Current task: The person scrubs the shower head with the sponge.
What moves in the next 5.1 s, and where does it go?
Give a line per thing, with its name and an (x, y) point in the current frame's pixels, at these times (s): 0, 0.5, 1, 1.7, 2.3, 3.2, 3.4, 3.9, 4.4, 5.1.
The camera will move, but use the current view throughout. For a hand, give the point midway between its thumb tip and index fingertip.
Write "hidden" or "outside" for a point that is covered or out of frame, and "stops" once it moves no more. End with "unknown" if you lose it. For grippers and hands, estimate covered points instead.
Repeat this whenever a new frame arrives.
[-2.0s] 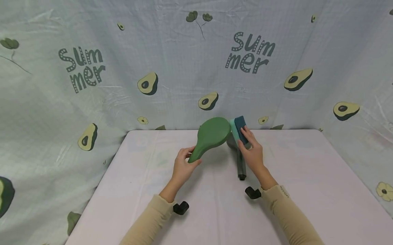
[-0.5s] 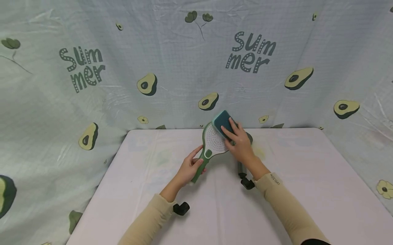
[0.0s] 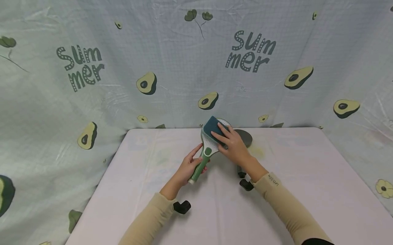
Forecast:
blue and mint sponge: (214, 129) (207, 135) (211, 134) (214, 135) (214, 139) (223, 129) (209, 136) (210, 134) (221, 128) (226, 128)
right hand: (213, 138) (204, 142) (208, 141) (212, 142) (213, 145) (217, 136) (208, 142) (209, 140) (216, 136) (222, 134)

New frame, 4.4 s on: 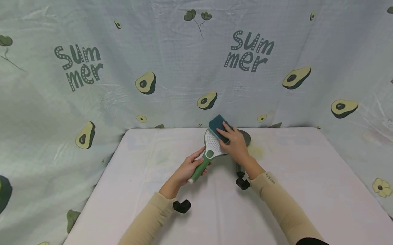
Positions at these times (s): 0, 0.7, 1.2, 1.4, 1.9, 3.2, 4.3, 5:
green and white shower head: (211, 151) (211, 151) (210, 154) (211, 154) (210, 154) (207, 150) (204, 151) (203, 156)
blue and mint sponge: (220, 128) (225, 128) (219, 132) (226, 129) (217, 133) (220, 132) (212, 139) (202, 139)
right hand: (216, 135) (221, 134) (216, 138) (221, 136) (214, 141) (217, 140) (210, 146) (200, 145)

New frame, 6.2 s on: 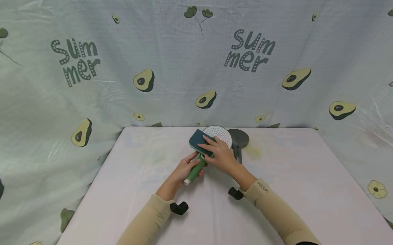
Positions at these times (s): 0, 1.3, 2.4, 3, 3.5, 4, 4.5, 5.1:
green and white shower head: (203, 158) (207, 153) (212, 155) (210, 154) (206, 152) (203, 149) stops
blue and mint sponge: (202, 142) (211, 133) (223, 130) (224, 130) (213, 139) (225, 133) (218, 140) (225, 134)
right hand: (199, 149) (208, 140) (217, 137) (221, 135) (210, 146) (221, 140) (216, 147) (223, 140)

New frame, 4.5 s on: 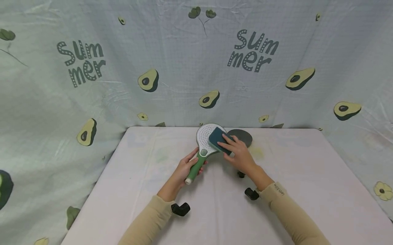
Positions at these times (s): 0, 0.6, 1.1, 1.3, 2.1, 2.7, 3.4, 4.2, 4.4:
green and white shower head: (204, 150) (203, 150) (198, 151) (197, 151) (195, 148) (191, 144) (191, 143) (183, 143) (186, 143)
blue and mint sponge: (220, 140) (228, 135) (226, 137) (225, 138) (220, 142) (207, 150) (206, 151) (209, 155) (208, 154)
left hand: (195, 152) (200, 156) (199, 156) (198, 155) (189, 147) (184, 143) (184, 143) (178, 143) (180, 144)
right hand: (219, 147) (226, 140) (224, 142) (224, 143) (219, 148) (205, 158) (204, 159) stops

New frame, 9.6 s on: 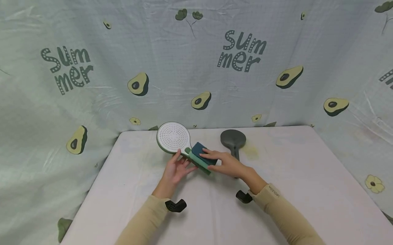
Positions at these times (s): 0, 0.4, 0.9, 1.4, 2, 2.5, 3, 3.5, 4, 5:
green and white shower head: (185, 148) (179, 146) (183, 147) (178, 146) (178, 146) (178, 148) (182, 149) (181, 149) (183, 145) (188, 144)
blue and mint sponge: (203, 155) (203, 158) (200, 154) (205, 156) (204, 158) (212, 154) (212, 153) (213, 152) (213, 151) (209, 150)
right hand: (202, 162) (202, 166) (200, 164) (204, 166) (204, 168) (212, 164) (212, 163) (214, 161) (213, 161) (209, 159)

